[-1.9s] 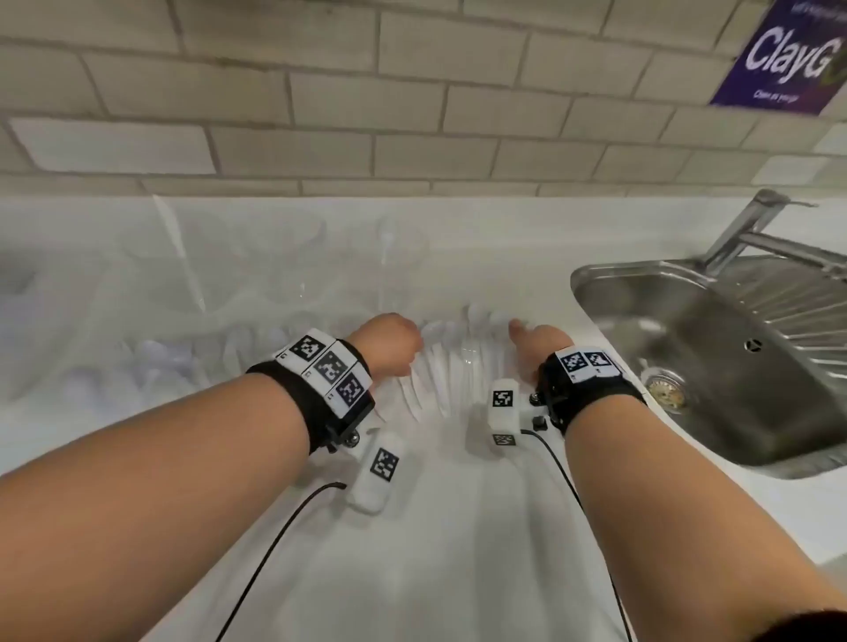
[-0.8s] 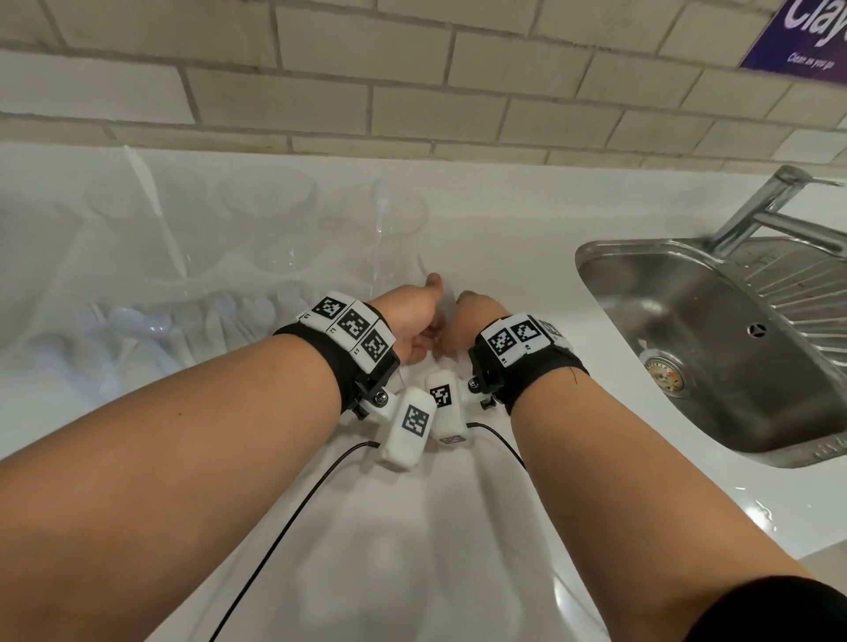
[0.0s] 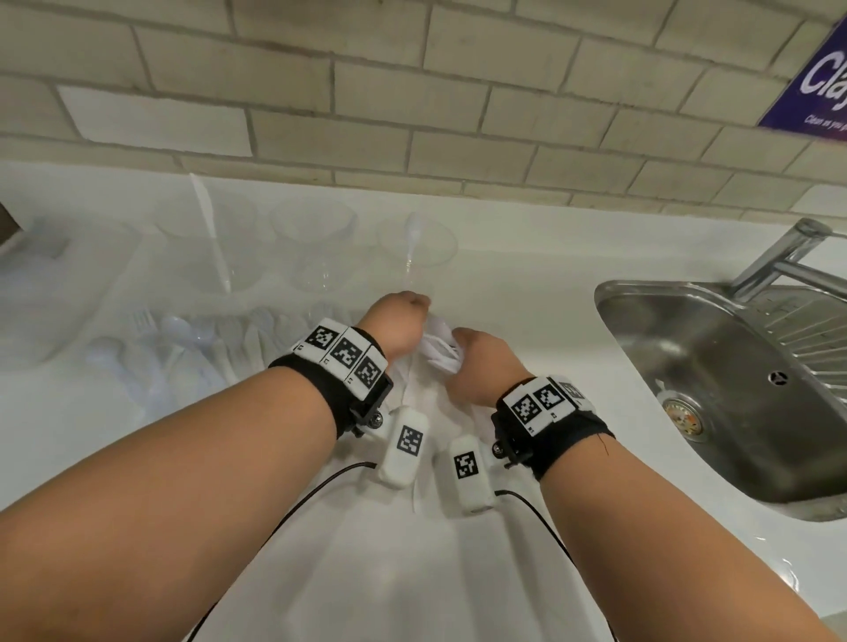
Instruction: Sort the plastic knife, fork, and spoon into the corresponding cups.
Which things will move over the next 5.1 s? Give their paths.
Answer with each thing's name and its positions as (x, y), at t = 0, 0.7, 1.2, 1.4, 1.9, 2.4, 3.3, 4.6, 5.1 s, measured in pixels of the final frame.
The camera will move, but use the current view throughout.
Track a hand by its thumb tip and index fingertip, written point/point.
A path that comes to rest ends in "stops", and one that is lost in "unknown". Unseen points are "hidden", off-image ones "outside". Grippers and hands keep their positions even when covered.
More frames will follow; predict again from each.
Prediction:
bunch of white plastic cutlery with spoons: (439, 347) (428, 187) (373, 220) (359, 225) (337, 236) (295, 320) (253, 308) (193, 297) (183, 276)
left hand: (428, 302)/(428, 303) (342, 291)/(402, 341) (307, 290)/(349, 336) (299, 283)/(357, 339) (283, 275)/(341, 306) (273, 213)/(311, 215) (297, 340)/(319, 313) (255, 294)/(259, 285) (217, 272)/(254, 276)
right hand: (460, 377)/(457, 363) (367, 225)/(393, 202) (319, 250)/(332, 248) (303, 265)/(337, 237) (287, 286)/(292, 281) (241, 366)/(241, 341) (237, 389)/(197, 351) (172, 253)/(212, 244) (244, 247)/(221, 234)

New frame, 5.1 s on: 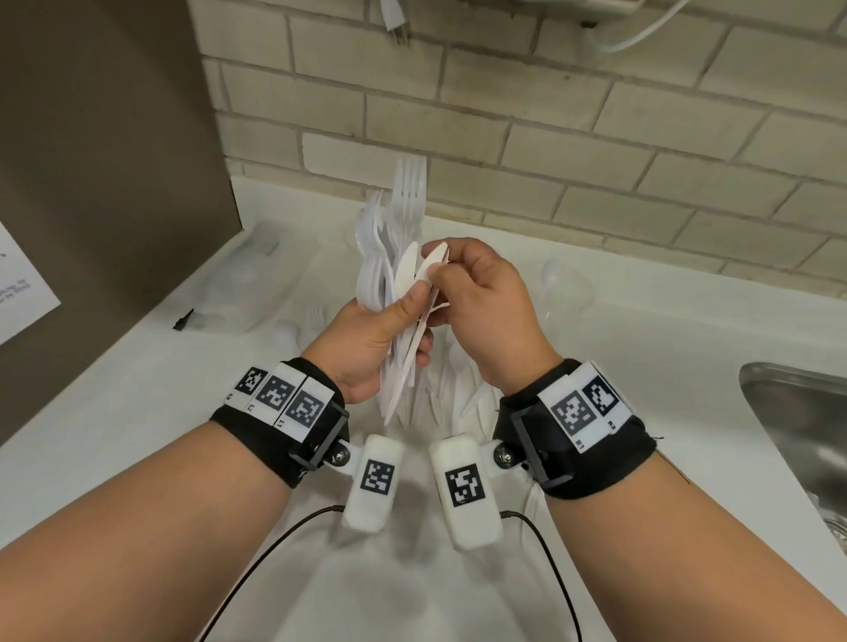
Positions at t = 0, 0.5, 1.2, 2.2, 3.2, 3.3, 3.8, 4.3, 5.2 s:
bunch of white plastic cutlery with spoons: (394, 285) (400, 291) (366, 290) (299, 278) (369, 285) (364, 288) (360, 263) (365, 278) (388, 290)
pair of white plastic knives: (416, 311) (425, 318) (500, 246) (360, 230) (385, 225) stops
bunch of white plastic forks: hidden hidden hidden hidden (413, 262) (411, 266) (412, 260) (418, 275) (451, 222)
left hand: (433, 286)/(441, 294) (439, 292)/(448, 305) (402, 281)/(402, 292) (332, 275)/(338, 288) (388, 274)/(404, 288) (387, 274)/(401, 286) (382, 277)/(362, 273) (401, 285)/(395, 256) (406, 307)/(401, 316)
right hand: (439, 269)/(424, 257) (423, 265)/(418, 286) (526, 191)/(511, 186) (367, 181)/(359, 171) (417, 240)/(407, 249) (424, 236)/(411, 241) (358, 276)/(382, 266) (391, 273)/(387, 269) (412, 218)/(409, 202)

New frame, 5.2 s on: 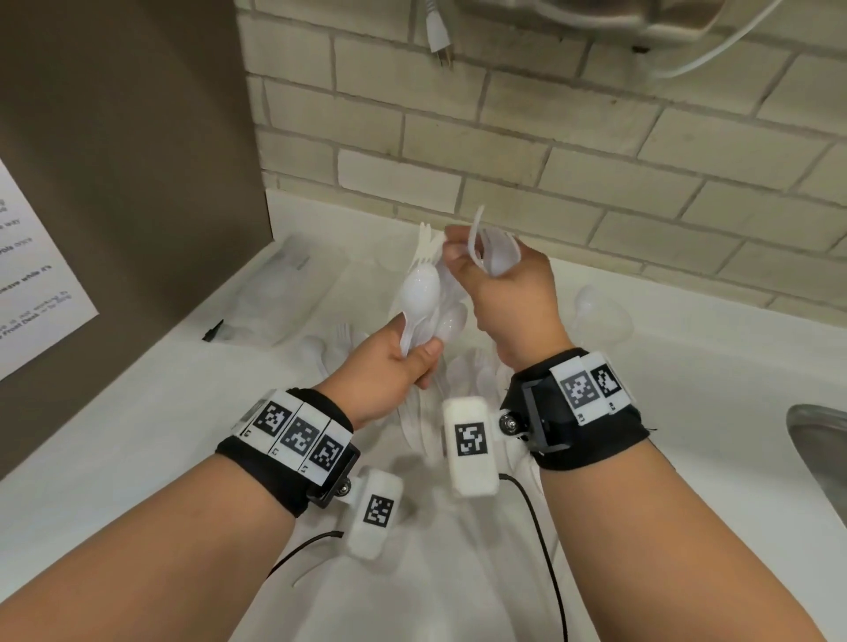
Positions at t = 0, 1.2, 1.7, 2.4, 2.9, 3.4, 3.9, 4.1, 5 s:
bunch of white plastic cutlery with spoons: (422, 318) (449, 337) (411, 318) (414, 332) (409, 337) (387, 337) (370, 330) (367, 332) (462, 328)
bunch of white plastic forks: (492, 252) (504, 251) (577, 240) (473, 296) (483, 292) (589, 244) (521, 217) (514, 237) (493, 270)
left hand: (440, 336)/(434, 344) (454, 356)/(443, 331) (441, 328)/(432, 320) (443, 335)/(454, 312) (441, 327)/(454, 327) (410, 324)/(427, 333) (389, 316)/(391, 337) (385, 315)/(388, 335) (475, 354)/(475, 355)
right hand: (452, 246)/(450, 229) (466, 250)/(471, 242) (553, 237)/(558, 216) (426, 310)/(441, 328) (445, 316)/(450, 332) (556, 245)/(567, 223) (496, 223)/(523, 186) (475, 240)/(504, 219) (454, 302)/(466, 262)

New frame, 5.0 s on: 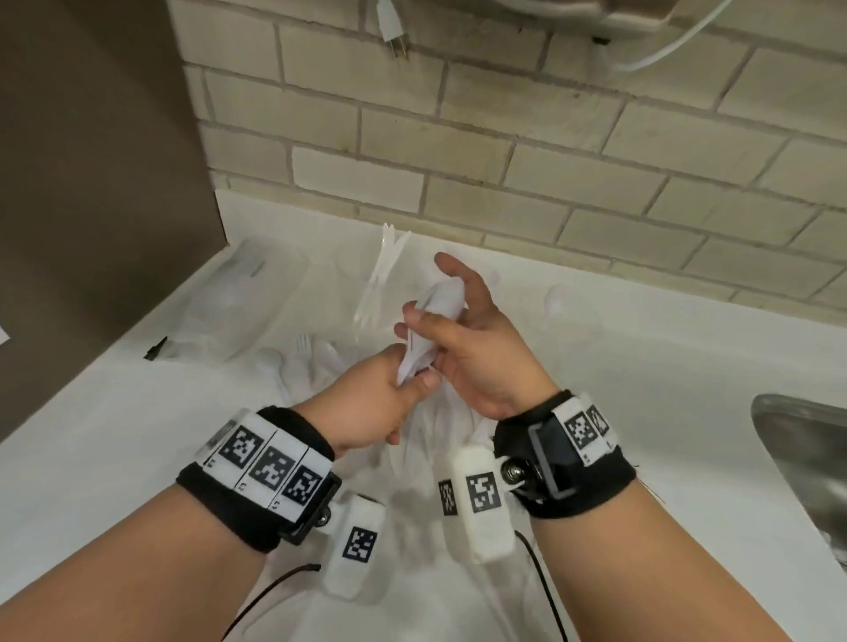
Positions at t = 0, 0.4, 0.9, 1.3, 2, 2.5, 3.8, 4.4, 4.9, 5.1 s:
bunch of white plastic cutlery with spoons: (425, 338) (455, 361) (469, 359) (531, 316) (550, 307) (552, 339) stops
bunch of white plastic forks: (458, 273) (449, 289) stops
bunch of mixed white plastic cutlery: hidden hidden hidden hidden (460, 421) (460, 421) (467, 412) (465, 395) (462, 397) (456, 395)
left hand: (438, 367)/(439, 367) (464, 383)/(472, 385) (479, 401)/(462, 357) (449, 365)/(431, 316) (375, 560)/(372, 523) (406, 512)/(397, 510) (450, 417)/(454, 414) (433, 392)/(439, 366) (436, 389)/(448, 383) (423, 390)/(446, 377)
right hand: (411, 313)/(426, 267) (462, 313)/(474, 314) (456, 334)/(469, 294) (538, 273)/(554, 263) (532, 283)/(549, 262) (548, 455)/(575, 458) (443, 439)/(485, 431) (477, 440)/(494, 430) (474, 436)/(484, 420) (477, 429)/(481, 413)

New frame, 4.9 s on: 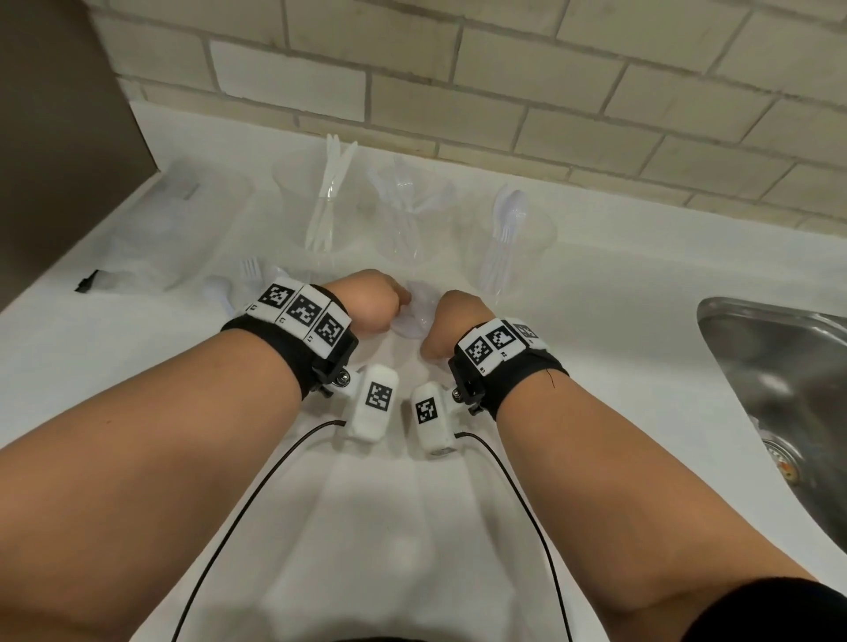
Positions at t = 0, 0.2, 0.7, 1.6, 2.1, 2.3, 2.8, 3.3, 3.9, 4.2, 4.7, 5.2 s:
bunch of mixed white plastic cutlery: (418, 311) (413, 309) (498, 206) (435, 180) (386, 208) (352, 228) (324, 224) (343, 226) (343, 224) (342, 226) (340, 225) (324, 226)
left hand: (391, 304)/(405, 299) (377, 305)/(402, 292) (385, 303)/(402, 327) (344, 240)/(409, 276) (394, 233)/(407, 247) (409, 265)/(412, 263) (364, 250)/(360, 241) (378, 263)/(354, 230) (366, 264)/(333, 228) (369, 261)/(337, 229) (369, 267)/(338, 234) (374, 275)/(338, 238)
right hand: (432, 348)/(442, 332) (436, 342)/(439, 326) (462, 235)/(463, 219) (376, 211)/(394, 206) (338, 271)/(330, 259) (324, 315)/(308, 292) (306, 210)/(346, 179) (320, 197)/(352, 194) (345, 188)/(348, 192) (352, 192)/(349, 213) (379, 180)/(368, 161) (396, 161)/(368, 167)

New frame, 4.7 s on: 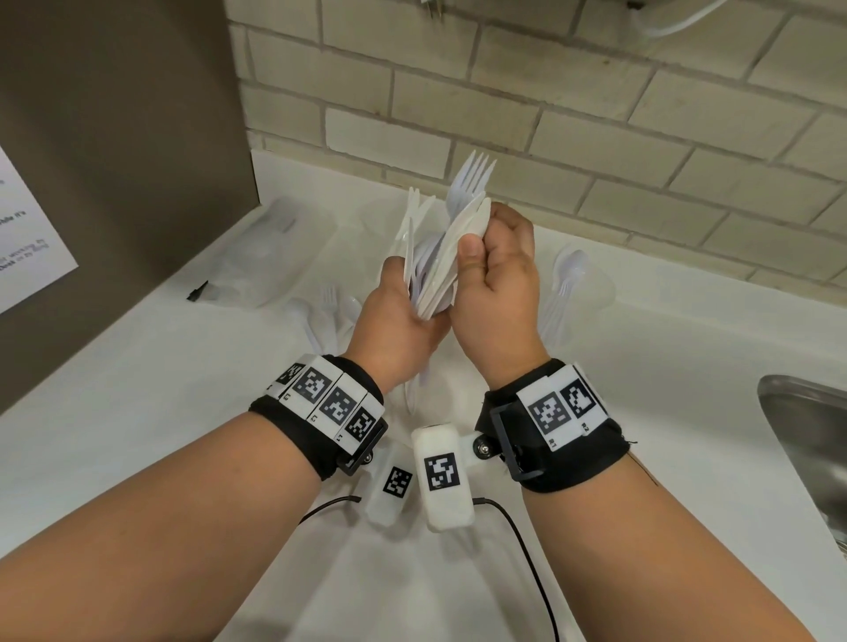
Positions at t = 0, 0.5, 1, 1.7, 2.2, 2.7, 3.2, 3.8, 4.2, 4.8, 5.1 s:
bunch of mixed white plastic cutlery: (426, 269) (410, 268) (421, 282) (409, 290) (325, 276) (320, 289) (366, 278) (392, 293) (360, 288) (403, 263) (412, 262)
stack of white plastic knives: (450, 258) (466, 256) (474, 250) (445, 231) (446, 118) (402, 209) (403, 196) stops
single white plastic knife: hidden hidden hidden (394, 290) (304, 262) (299, 277) (355, 263) (418, 238) (422, 208) stops
left hand: (445, 307)/(422, 276) (449, 315)/(422, 279) (443, 313)/(419, 287) (432, 300)/(409, 287) (350, 271)/(332, 273) (339, 280)/(331, 285) (372, 294)/(361, 265) (399, 307)/(391, 292) (376, 292)/(381, 297) (414, 289)/(406, 282) (431, 292)/(415, 271)
right hand: (471, 236)/(461, 219) (491, 223)/(467, 226) (508, 217)/(486, 218) (456, 206)/(434, 222) (456, 97)/(450, 85) (426, 164)/(422, 164) (354, 207)/(371, 220) (444, 190)/(452, 192) (439, 180)/(439, 178) (386, 272)/(418, 273) (416, 270)/(422, 280)

